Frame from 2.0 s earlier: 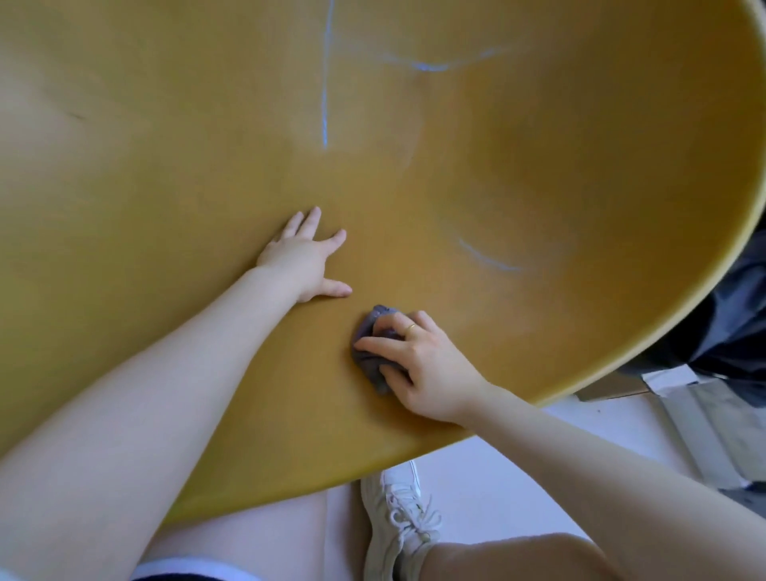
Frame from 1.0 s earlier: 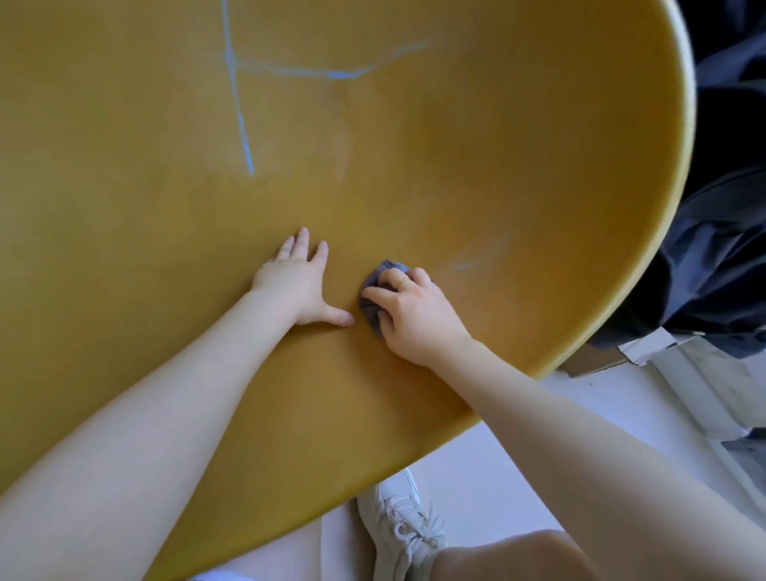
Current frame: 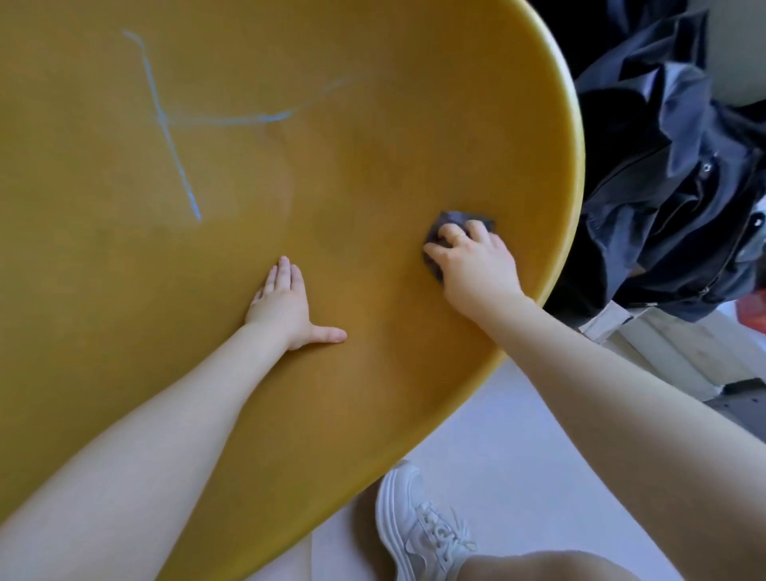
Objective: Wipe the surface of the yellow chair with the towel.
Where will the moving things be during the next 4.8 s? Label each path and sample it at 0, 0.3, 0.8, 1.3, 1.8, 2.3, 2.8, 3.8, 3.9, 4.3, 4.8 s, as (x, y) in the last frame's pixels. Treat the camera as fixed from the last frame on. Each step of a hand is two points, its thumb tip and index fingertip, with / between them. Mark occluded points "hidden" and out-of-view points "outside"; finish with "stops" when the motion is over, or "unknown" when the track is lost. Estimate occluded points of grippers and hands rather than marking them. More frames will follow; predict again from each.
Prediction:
small gray towel: (456, 241) (448, 251) (383, 342) (325, 363) (391, 265) (402, 341) (410, 304) (392, 313) (409, 297) (414, 255) (435, 330)
left hand: (348, 335)/(291, 258) (347, 333)/(290, 257) (313, 396)/(276, 311) (299, 413)/(261, 319) (301, 413)/(266, 311) (342, 365)/(281, 299) (371, 311)/(375, 266) (348, 314)/(378, 306) (343, 336)/(341, 304) (363, 348)/(306, 263) (367, 345)/(314, 267)
right hand: (438, 254)/(424, 235) (435, 275)/(425, 255) (382, 348)/(361, 335) (306, 388)/(303, 361) (376, 276)/(371, 260) (387, 372)/(393, 346) (417, 272)/(402, 283) (399, 315)/(383, 278) (429, 297)/(404, 267) (417, 257)/(418, 268) (454, 347)/(418, 330)

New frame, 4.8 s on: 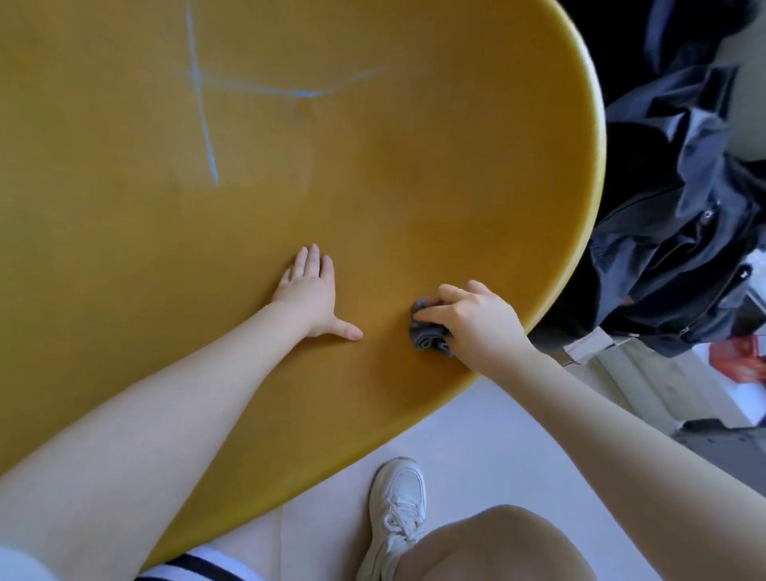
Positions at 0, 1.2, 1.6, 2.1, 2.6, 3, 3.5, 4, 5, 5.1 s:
small gray towel: (433, 327) (498, 187) (438, 310) (463, 204) (379, 255) (373, 215) (337, 222) (307, 213) (345, 177) (346, 175)
left hand: (365, 331)/(323, 248) (384, 326)/(333, 245) (386, 325)/(333, 243) (387, 324)/(336, 242) (331, 301)/(309, 211) (331, 300)/(291, 207) (309, 288)/(287, 203) (299, 286)/(272, 187) (306, 245)/(286, 145) (307, 244)/(287, 143)
right hand: (449, 345)/(417, 324) (514, 207)/(509, 177) (436, 333)/(425, 295) (461, 222)/(466, 189) (378, 268)/(371, 234) (369, 223)/(376, 201) (339, 232)/(345, 230) (313, 227)/(307, 215) (359, 183)/(344, 176) (362, 177)/(348, 175)

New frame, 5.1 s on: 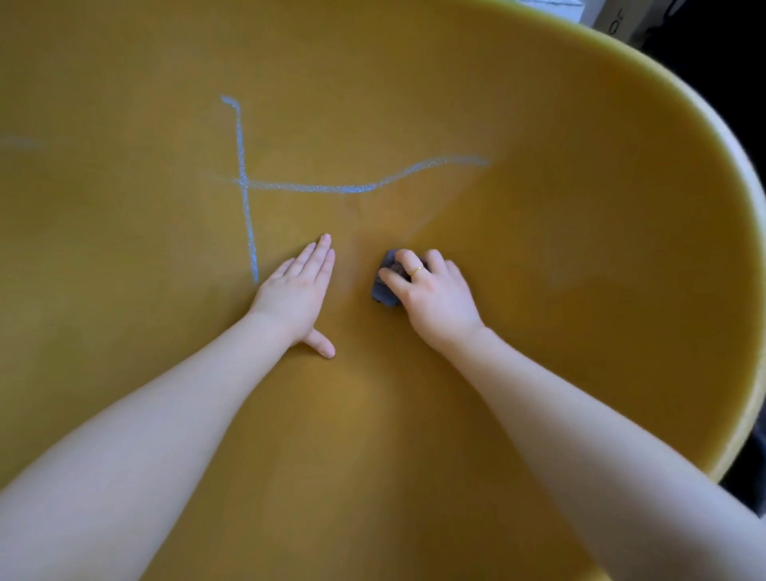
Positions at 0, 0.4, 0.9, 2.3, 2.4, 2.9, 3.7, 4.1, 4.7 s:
small gray towel: (390, 278) (483, 138) (374, 257) (364, 289) (360, 326) (539, 223) (560, 168) (504, 280) (286, 329)
left hand: (340, 354)/(329, 241) (343, 352)/(331, 242) (343, 352)/(331, 240) (341, 350)/(329, 240) (342, 349)/(329, 241) (420, 385)/(401, 293) (420, 379)/(404, 287) (403, 379)/(388, 293) (259, 382)/(218, 264)
right hand: (407, 283)/(394, 276) (492, 140)/(486, 121) (385, 261)/(375, 252) (367, 295)/(363, 287) (366, 335)/(359, 325) (556, 232)/(547, 221) (561, 176)/(551, 179) (522, 291)/(508, 289) (302, 333)/(284, 329)

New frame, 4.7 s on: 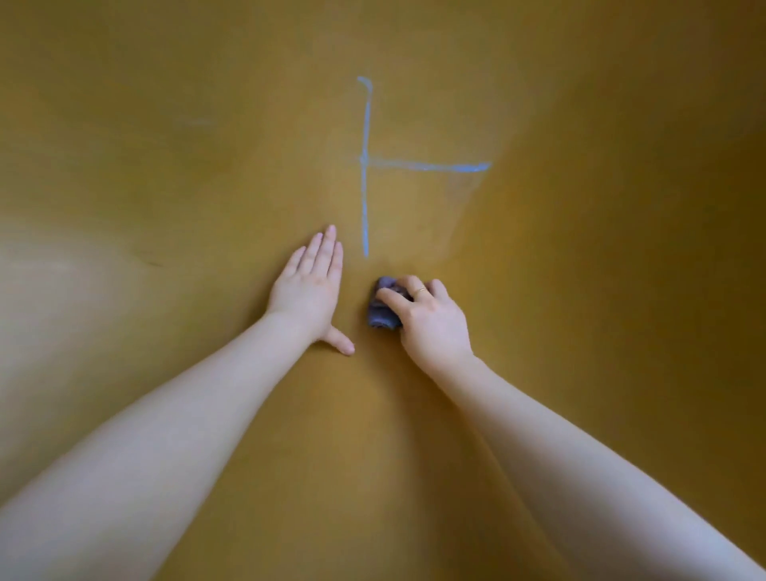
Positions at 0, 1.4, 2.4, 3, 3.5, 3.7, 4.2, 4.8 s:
small gray towel: (388, 303) (412, 199) (367, 274) (342, 240) (426, 156) (386, 187) (356, 232) (310, 215)
left hand: (357, 349)/(334, 234) (336, 277)/(318, 154) (338, 274)/(289, 166) (331, 272)/(293, 170) (337, 275)/(295, 170) (337, 276)/(295, 171) (338, 278)/(295, 172) (332, 270)/(283, 168)
right hand: (403, 308)/(385, 303) (424, 218)/(407, 190) (376, 282)/(357, 270) (349, 248)/(336, 237) (437, 177)/(420, 145) (399, 201)/(377, 180) (374, 231)/(361, 225) (316, 228)/(303, 216)

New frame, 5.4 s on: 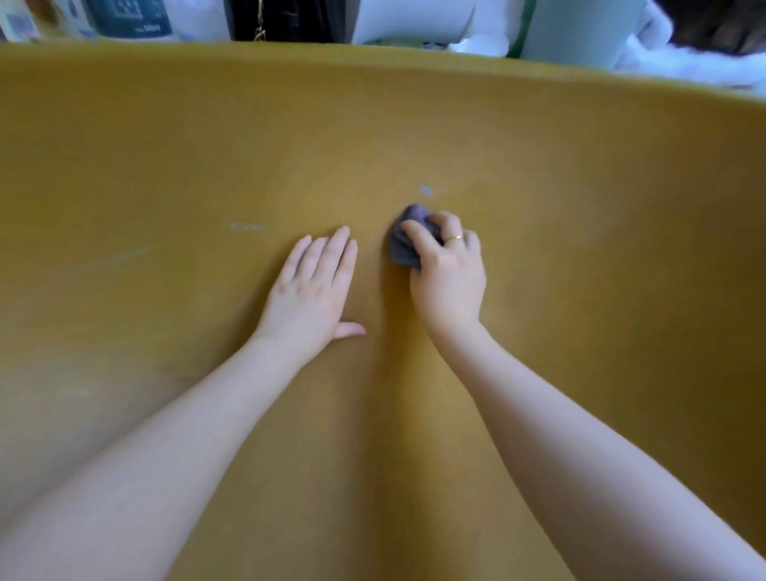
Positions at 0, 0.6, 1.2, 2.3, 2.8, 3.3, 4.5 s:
small gray towel: (412, 236) (449, 143) (444, 219) (606, 139) (633, 173) (513, 189) (512, 260)
left hand: (342, 360)/(327, 264) (360, 309)/(341, 190) (384, 287)/(390, 175) (441, 270)/(449, 150) (438, 271)/(444, 158) (438, 285)/(433, 172) (453, 301)/(442, 184)
right hand: (424, 253)/(407, 233) (466, 164)/(442, 133) (460, 234)/(434, 210) (595, 165)/(606, 121) (646, 202)/(630, 164) (511, 219)/(504, 172) (526, 266)/(502, 260)

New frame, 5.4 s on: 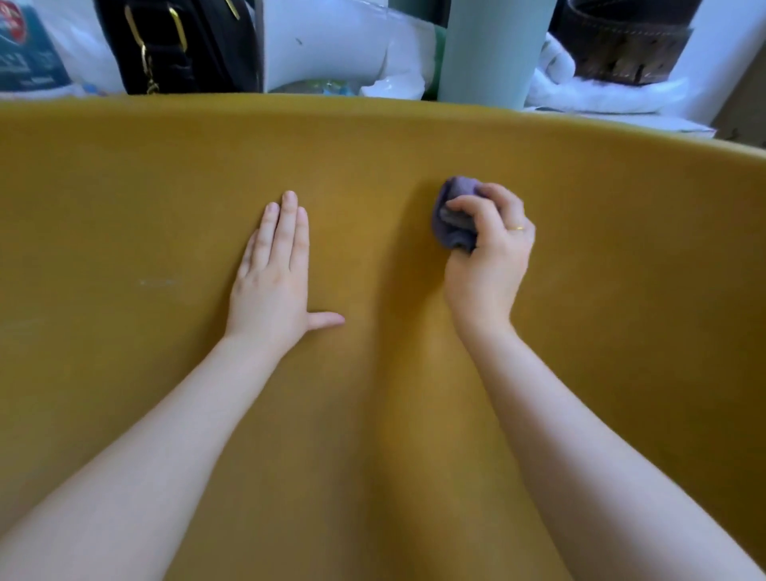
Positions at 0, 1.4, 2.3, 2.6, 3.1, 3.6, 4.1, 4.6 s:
small gray towel: (458, 213) (290, 281) (346, 386) (315, 547) (218, 494) (47, 496) outside (76, 436)
left hand: (345, 318)/(296, 200) (224, 485)/(171, 385) (233, 471)/(181, 378) (231, 474)/(180, 381) (137, 566)/(116, 455) outside outside outside
right hand: (470, 246)/(453, 206) (307, 300)/(277, 281) (361, 400)/(333, 378) (320, 558)/(291, 550) (205, 481)/(196, 474) (52, 501)/(38, 477) outside (86, 445)/(70, 420)

